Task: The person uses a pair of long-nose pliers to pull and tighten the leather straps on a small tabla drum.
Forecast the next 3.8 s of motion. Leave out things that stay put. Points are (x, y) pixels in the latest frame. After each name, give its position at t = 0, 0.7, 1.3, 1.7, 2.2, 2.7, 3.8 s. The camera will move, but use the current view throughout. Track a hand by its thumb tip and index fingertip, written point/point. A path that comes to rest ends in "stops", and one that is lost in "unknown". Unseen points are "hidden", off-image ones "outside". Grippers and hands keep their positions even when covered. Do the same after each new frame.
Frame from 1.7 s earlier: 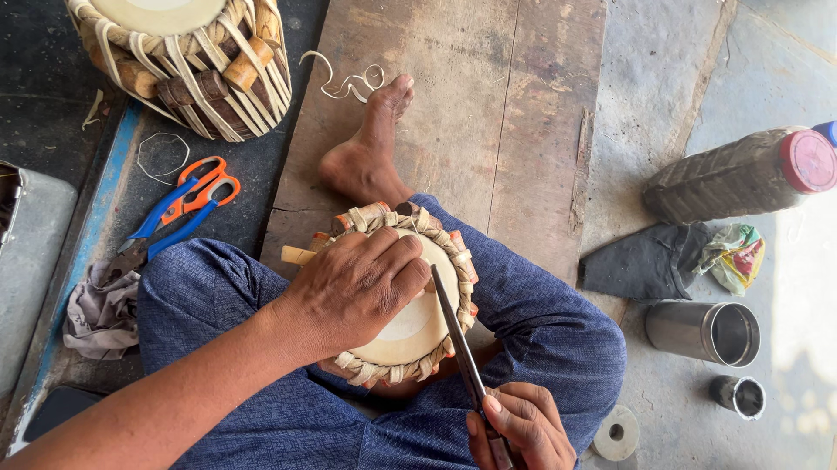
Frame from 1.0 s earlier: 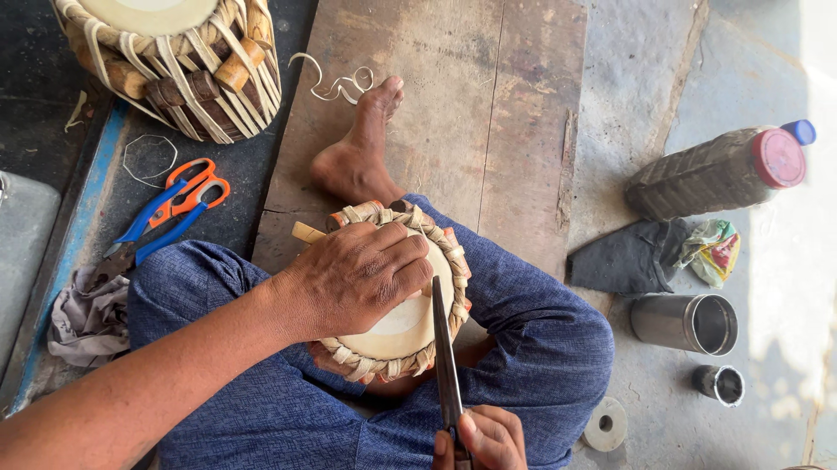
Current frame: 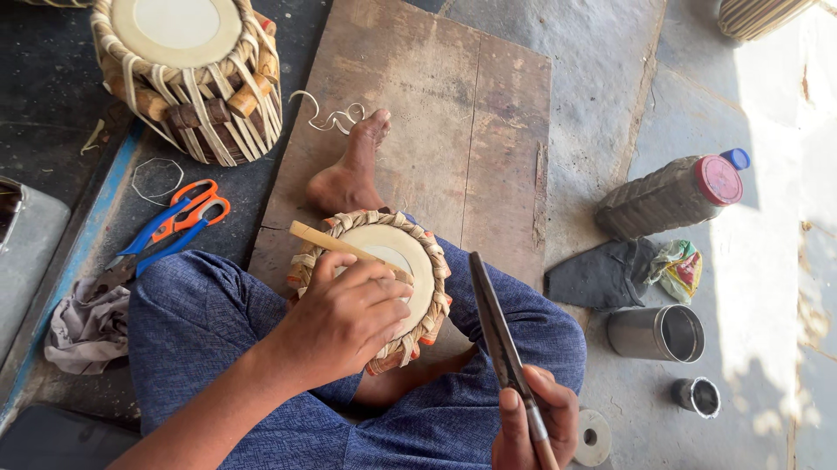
long metal blade tool with wooden handle: (511, 366) (477, 257) (492, 334) (478, 337) (479, 335) (475, 345) (458, 372)
flat wooden stick: (352, 253) (357, 283) (394, 275) (280, 314) (278, 310) (286, 294) (305, 254)
thin trimmed strip of drum skin: (408, 233) (382, 249) (382, 249) (382, 245) (380, 235) hidden hidden
left hand: (404, 329)/(407, 311) (358, 358)/(327, 338) (386, 292)/(375, 256) (387, 290)/(386, 265) (388, 283)/(382, 270) (392, 278)/(391, 262) (400, 276)/(404, 259)
right hand: (510, 394)/(529, 377) (484, 266)/(483, 248) (475, 353)/(497, 328) (465, 354)/(481, 334) (474, 348)/(486, 334) (470, 360)/(485, 346) (451, 399)/(469, 384)

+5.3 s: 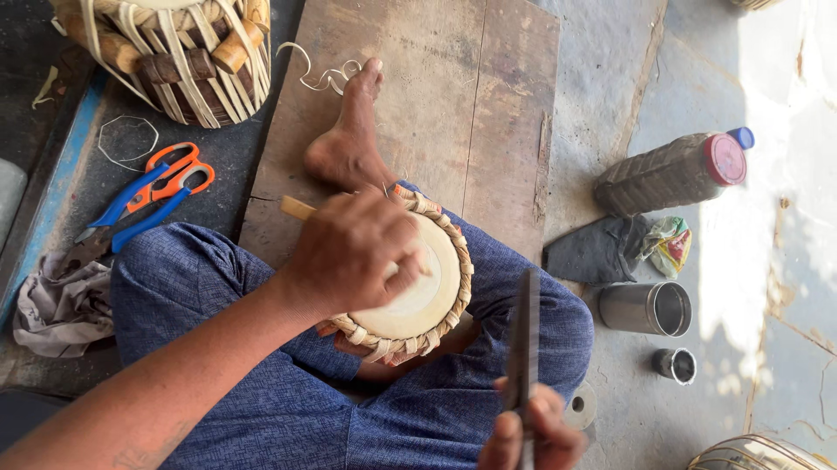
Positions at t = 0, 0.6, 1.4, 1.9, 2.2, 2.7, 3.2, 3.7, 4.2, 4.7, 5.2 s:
small tabla drum: (395, 278) (395, 278) (394, 269) (396, 266) (403, 261) (397, 267) (396, 270) (404, 263) (406, 245) stops
long metal blade tool with wooden handle: (524, 385) (528, 368) (489, 217) (490, 230) (490, 235) (487, 237) (492, 261) (492, 282) (500, 310) (488, 306) (483, 311)
flat wooden stick: (303, 211) (377, 96) (313, 274) (308, 259) (310, 262) (315, 268) (332, 247) (294, 273) stops
left hand: (425, 249)/(403, 233) (363, 97)/(352, 58) (339, 252)/(315, 250) (345, 262)/(307, 233) (321, 229)/(318, 213) (373, 262)/(372, 238) (381, 249)/(385, 225) (399, 259)/(403, 244) (407, 270)/(415, 234) stops
right hand: (507, 418)/(538, 406) (532, 390)/(546, 371) (494, 216)/(494, 200) (494, 230)/(495, 215) (495, 238)/(496, 222) (491, 238)/(492, 223) (496, 263)/(495, 247) (497, 285)/(496, 268) (493, 333)/(515, 311) (480, 331)/(500, 302) (479, 333)/(494, 311)

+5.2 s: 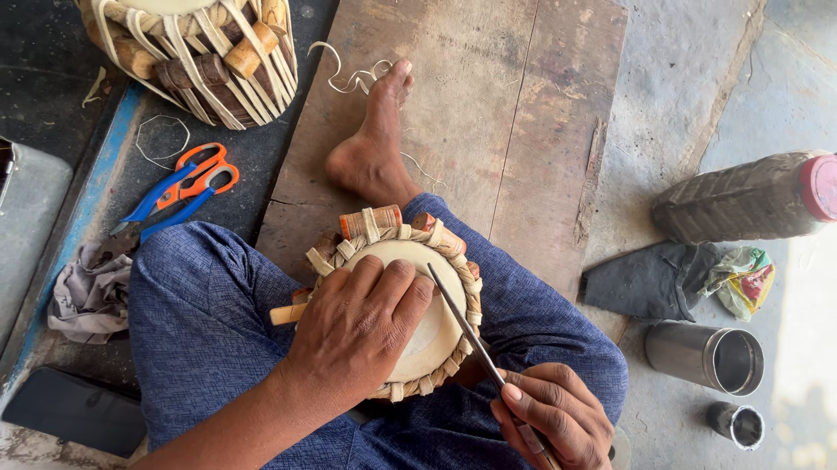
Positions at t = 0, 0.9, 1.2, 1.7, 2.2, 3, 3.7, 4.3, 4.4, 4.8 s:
small tabla drum: (396, 307) (389, 307) (390, 309) (395, 310) (431, 328) (405, 313) (384, 310) stops
long metal blade tool with wooden handle: (496, 373) (478, 383) (475, 390) (471, 406) (523, 348) (497, 275) (491, 342) (493, 341) (493, 341) (484, 350)
flat wooden stick: (289, 315) (295, 295) (299, 286) (310, 272) (346, 271) (328, 338) (268, 345) (269, 339) (269, 337) (270, 325)
left hand: (414, 313)/(418, 279) (416, 314)/(424, 283) (416, 316)/(426, 284) (420, 313)/(430, 293) (455, 329)/(464, 310) (434, 316)/(425, 300) (393, 316)/(397, 276) (394, 311)/(398, 274) stops
right hand: (490, 396)/(507, 379) (474, 412)/(494, 404) (467, 416)/(489, 409) (460, 432)/(485, 427) (414, 400)/(441, 391) (423, 333)/(448, 309) (495, 377)/(514, 351) (495, 374)/(512, 345) (497, 370)/(511, 344) (488, 375)/(503, 361)

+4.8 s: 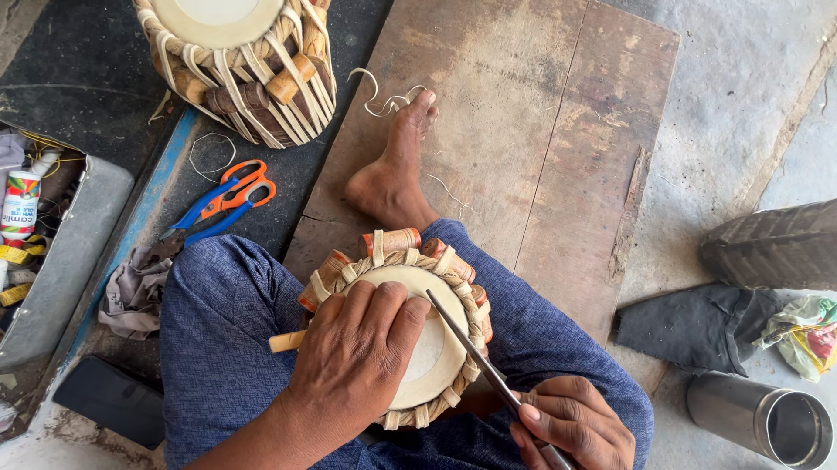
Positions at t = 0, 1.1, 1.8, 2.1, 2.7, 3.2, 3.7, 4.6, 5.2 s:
small tabla drum: (403, 333) (400, 334) (398, 337) (398, 338) (394, 338) (385, 341) (392, 344) (392, 344) (392, 324)
long metal blade tool with wooden handle: (506, 389) (488, 409) (474, 426) (469, 436) (448, 445) (430, 461) (542, 430) (581, 357) (532, 386)
flat wooden stick: (288, 342) (295, 314) (303, 292) (309, 286) (328, 267) (341, 256) (320, 208) (346, 326) (280, 341)
left hand: (414, 337)/(419, 300) (414, 338)/(423, 305) (412, 340)/(421, 314) (413, 345)/(422, 324) (411, 349)/(426, 330) (412, 354)/(428, 339) (331, 210)/(343, 175) (332, 348)/(354, 315) (400, 327)/(409, 286)
right hand: (509, 417)/(526, 405) (487, 442)/(514, 427) (469, 461)/(499, 456) outside outside outside (554, 458)/(559, 417) (590, 377)/(587, 354) (528, 430)/(566, 400)

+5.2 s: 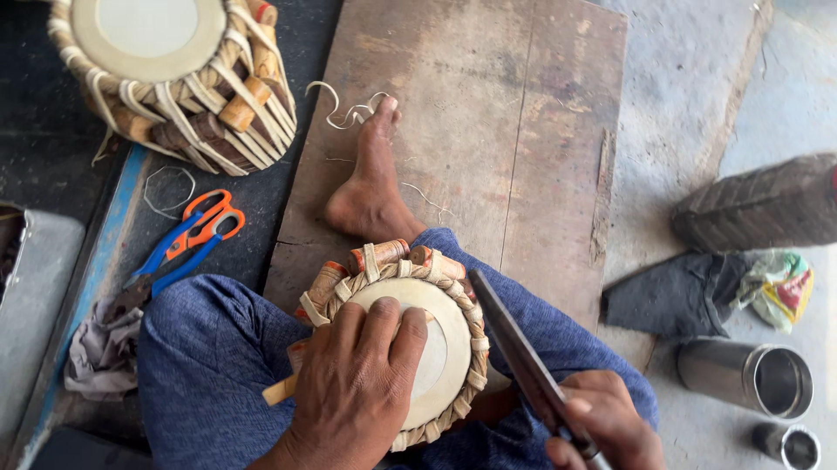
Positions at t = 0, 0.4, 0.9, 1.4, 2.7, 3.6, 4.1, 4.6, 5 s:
long metal blade tool with wooden handle: (547, 392) (515, 386) (514, 386) (507, 401) (490, 427) (470, 453) (462, 463) (523, 347) (525, 329)
flat wooden stick: (284, 389) (287, 381) (288, 380) (293, 364) (297, 330) (309, 308) (339, 318) hidden hidden
left hand: (409, 352)/(413, 309) (420, 356)/(421, 313) (424, 355)/(423, 313) (424, 351)/(420, 319) (422, 360)/(428, 325) (417, 363)/(429, 338) (382, 358)/(395, 352) (337, 274)/(345, 247) (334, 295)/(341, 268)
right hand: (549, 437)/(584, 403) (520, 415)/(542, 396) (518, 415)/(536, 395) (516, 430)/(534, 414) (489, 466)/(514, 454) outside outside (534, 365)/(535, 336) (542, 342)/(536, 317)

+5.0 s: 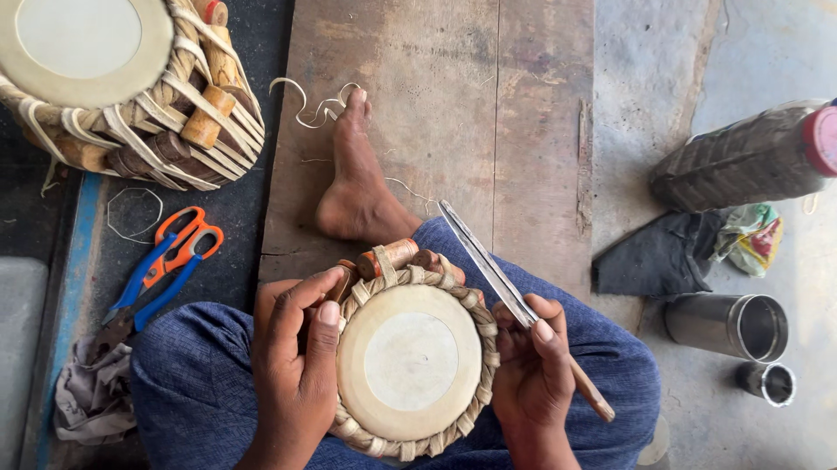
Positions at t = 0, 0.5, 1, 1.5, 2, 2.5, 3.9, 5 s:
long metal blade tool with wooden handle: (526, 316) (560, 370) (622, 417) (543, 363) (524, 354) (528, 356) (515, 376) (500, 397)
flat wooden stick: hidden hidden (338, 380) (301, 420) (303, 424) (305, 418) (300, 385) (299, 349)
left hand: (332, 308)/(335, 278) (349, 283)/(352, 252) (402, 368)/(404, 346) (420, 350)/(416, 310) (431, 357)/(420, 313) (434, 352)/(418, 308) (438, 352)/(424, 319) (430, 360)/(430, 334)
right hand: (544, 327)/(535, 302) (587, 396)/(568, 363) (650, 443)/(648, 425) (555, 396)/(578, 374) (537, 380)/(551, 358) (536, 381)/(546, 357) (527, 407)/(545, 392) (504, 442)/(524, 425)

